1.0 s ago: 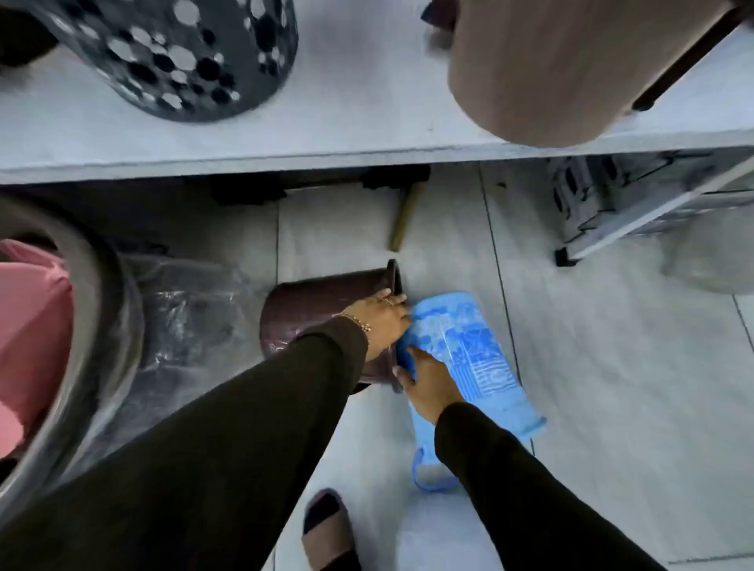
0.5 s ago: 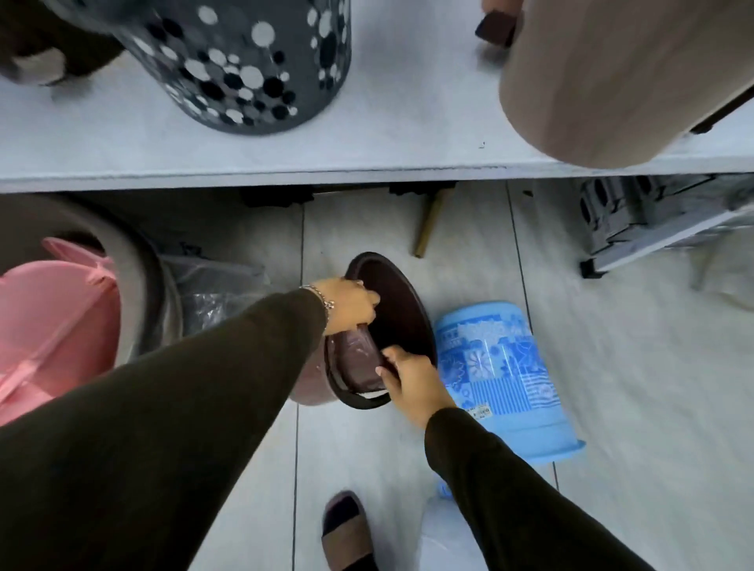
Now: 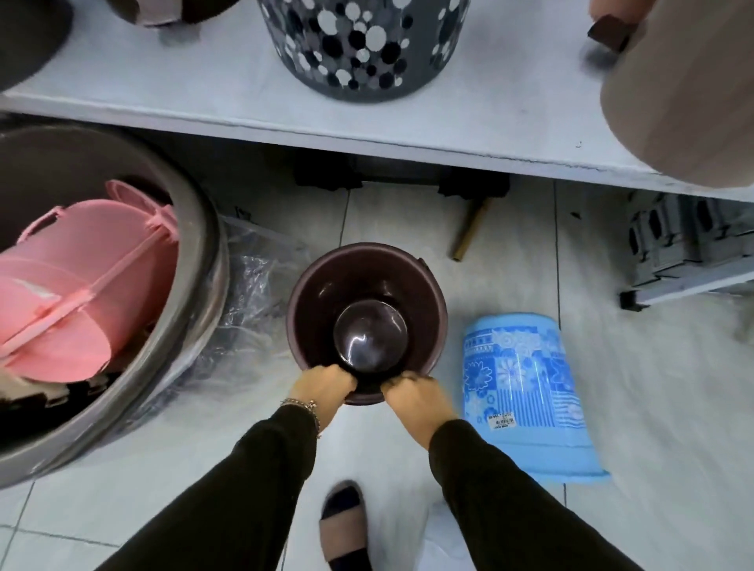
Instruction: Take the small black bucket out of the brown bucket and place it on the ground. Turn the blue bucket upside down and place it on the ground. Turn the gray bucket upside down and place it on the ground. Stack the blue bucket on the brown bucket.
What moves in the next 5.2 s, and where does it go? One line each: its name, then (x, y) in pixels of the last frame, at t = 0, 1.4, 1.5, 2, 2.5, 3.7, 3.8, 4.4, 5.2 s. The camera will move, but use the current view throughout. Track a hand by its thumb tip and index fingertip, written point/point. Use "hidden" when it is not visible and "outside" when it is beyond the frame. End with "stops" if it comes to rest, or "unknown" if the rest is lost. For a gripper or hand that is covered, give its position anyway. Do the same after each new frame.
blue patterned bucket: (524, 394) (596, 379) (606, 364) (614, 354) (614, 354) (614, 354) (614, 354) (691, 384) (362, 332)
small gray bucket: (445, 542) (445, 542) (445, 542) (445, 542) (482, 559) (478, 531) stops
left hand: (336, 390)/(345, 389) (552, 347)/(543, 331) (553, 342)/(542, 322) (574, 390)/(526, 350) outside (496, 499)/(494, 462) (542, 443)/(513, 411) (605, 444)/(560, 401) (335, 403)/(311, 375)
right hand: (405, 390)/(393, 389) (679, 396)/(694, 342) (684, 399)/(703, 353) (703, 427)/(732, 396) outside (610, 518)/(608, 498) (654, 460)/(635, 462) (722, 482)/(719, 456) (430, 386)/(444, 366)

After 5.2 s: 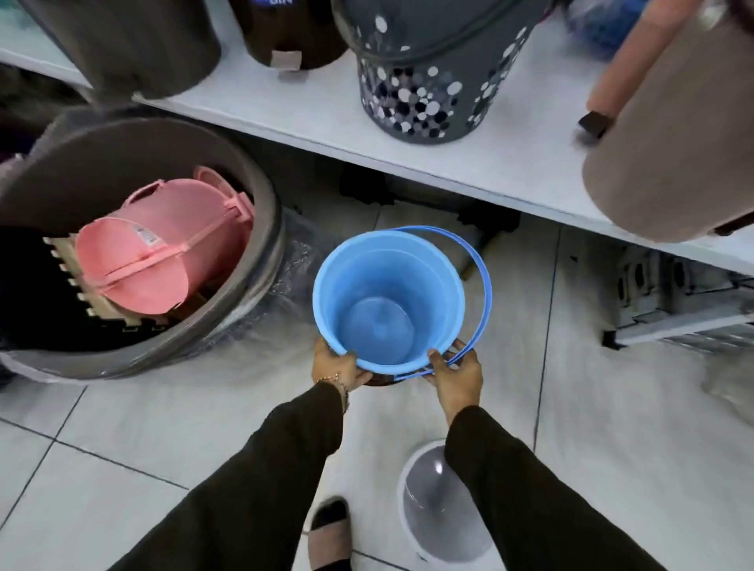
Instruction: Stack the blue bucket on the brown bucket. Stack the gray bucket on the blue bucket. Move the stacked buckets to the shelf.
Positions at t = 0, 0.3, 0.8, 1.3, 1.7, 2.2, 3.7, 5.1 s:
dark brown bucket: (379, 380) (379, 380) (379, 380) (379, 380) (379, 380) (379, 380) hidden outside
blue patterned bucket: (389, 301) (380, 318) (384, 338) (384, 338) (384, 338) (384, 338) hidden outside
small gray bucket: (445, 504) (445, 504) (450, 496) (512, 478) (465, 330) (384, 322) outside outside
left hand: (356, 357)/(340, 335) (353, 386)/(329, 369) (419, 513)/(396, 496) (478, 533)/(470, 508) (420, 401)/(409, 380) (345, 346)/(320, 326) unknown
right hand: (431, 357)/(443, 344) (423, 381)/(445, 376) (498, 532)/(523, 511) (557, 517)/(560, 517) (536, 372)/(557, 363) (422, 351)/(442, 344) unknown

